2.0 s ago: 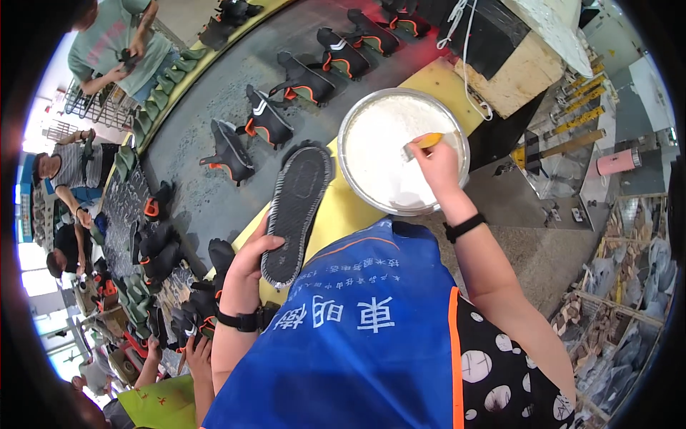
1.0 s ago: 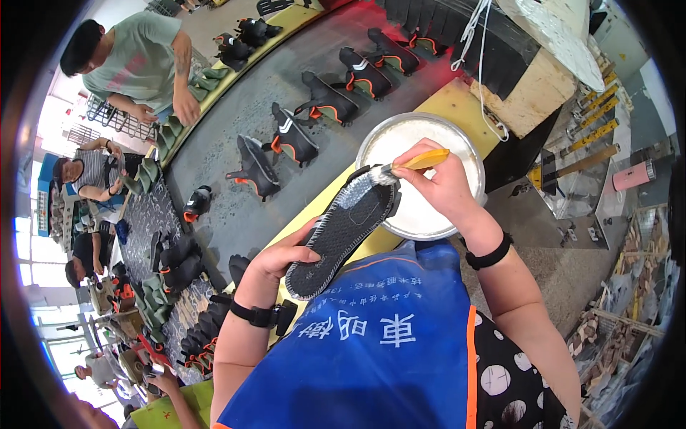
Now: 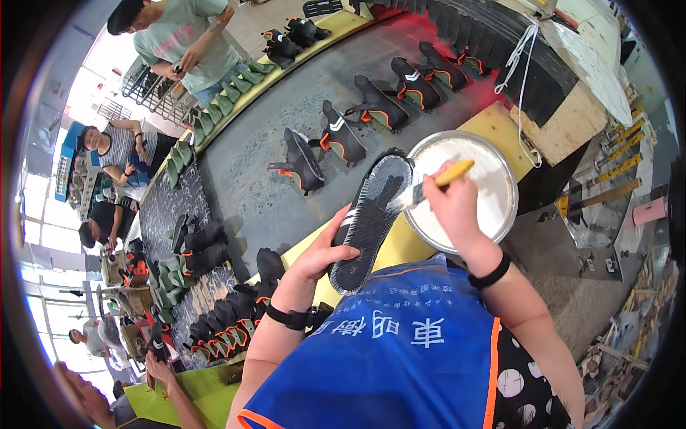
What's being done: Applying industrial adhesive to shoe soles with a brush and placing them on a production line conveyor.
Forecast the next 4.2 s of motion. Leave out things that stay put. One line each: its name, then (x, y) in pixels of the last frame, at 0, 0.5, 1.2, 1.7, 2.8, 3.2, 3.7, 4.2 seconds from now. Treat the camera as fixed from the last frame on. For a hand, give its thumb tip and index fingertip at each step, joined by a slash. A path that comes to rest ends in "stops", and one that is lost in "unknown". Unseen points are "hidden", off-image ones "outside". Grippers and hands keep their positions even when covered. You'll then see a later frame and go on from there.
yellow-handled glue brush: (434, 183) (412, 182) (439, 171) (419, 171) (522, 143) (448, 126) (463, 136) (474, 151)
black shoe with orange trim and white chevrons: (371, 221) (365, 241) (361, 243) (367, 242) (291, 180) stops
black shoe with orange trim: (206, 260) (206, 260) (206, 260) (206, 260) (206, 260) (206, 260) (217, 259) (301, 243)
left hand: (357, 252)/(358, 208) (337, 253)/(359, 238) (334, 262)/(356, 232) (344, 263)/(362, 233) (299, 185)/(275, 180) (215, 262)/(208, 254) (228, 260)/(222, 252) (315, 239)/(312, 234)
right hand: (424, 180)/(433, 186) (404, 188)/(405, 179) (431, 173)/(436, 171) (409, 176)/(407, 172) (522, 128)/(520, 134) (446, 114)/(447, 120) (463, 124)/(462, 134) (475, 140)/(470, 147)

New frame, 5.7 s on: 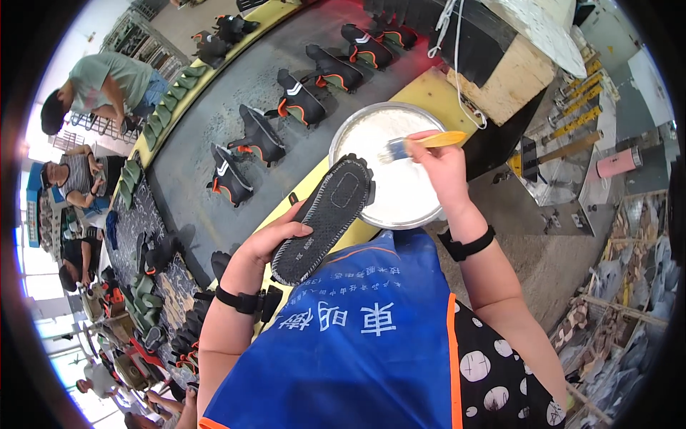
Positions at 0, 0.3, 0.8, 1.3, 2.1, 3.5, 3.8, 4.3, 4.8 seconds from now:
yellow-handled glue brush: (421, 145) (384, 186) (379, 174) (395, 160) (376, 152) (348, 165) (371, 144) (394, 131) (413, 140)
black shoe with orange trim: (322, 220) (331, 225) (316, 234) (306, 221) (305, 207) (300, 239) (285, 236) (202, 209) (206, 188)
left hand: (308, 228)/(321, 203) (316, 231)/(331, 204) (294, 239)/(323, 221) (291, 240)/(304, 197) (290, 232)/(296, 186) (284, 237)/(310, 218) (277, 246)/(298, 212) (214, 221)/(222, 208) (223, 191)/(204, 193)
right hand: (409, 146)/(409, 143) (374, 194)/(370, 186) (368, 179)/(371, 172) (381, 154)/(389, 161) (359, 150)/(373, 156) (343, 174)/(345, 167) (357, 148)/(365, 146) (386, 126)/(390, 132) (406, 131)/(409, 138)

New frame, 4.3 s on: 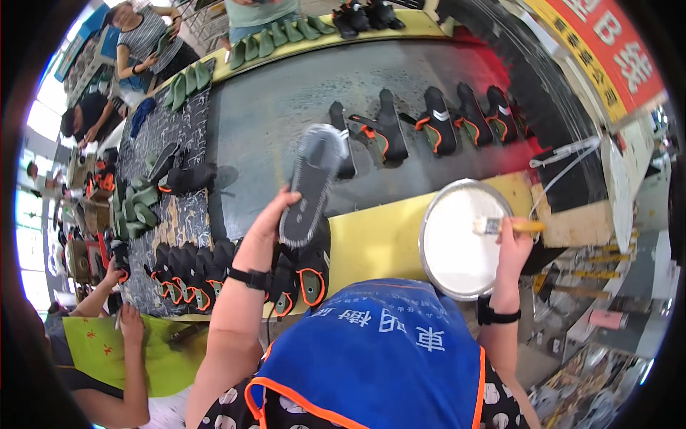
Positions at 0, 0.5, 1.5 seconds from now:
yellow-handled glue brush: (508, 226) (516, 241) (510, 231)
black shoe with orange trim: (311, 184) (284, 147) (281, 157)
black shoe with orange trim: (313, 264) (313, 264) (353, 238)
left hand: (298, 196)/(305, 183) (293, 158)/(269, 145) (353, 269)/(321, 237)
right hand: (505, 218)/(504, 224) (516, 232)/(514, 238) (510, 223)/(506, 227)

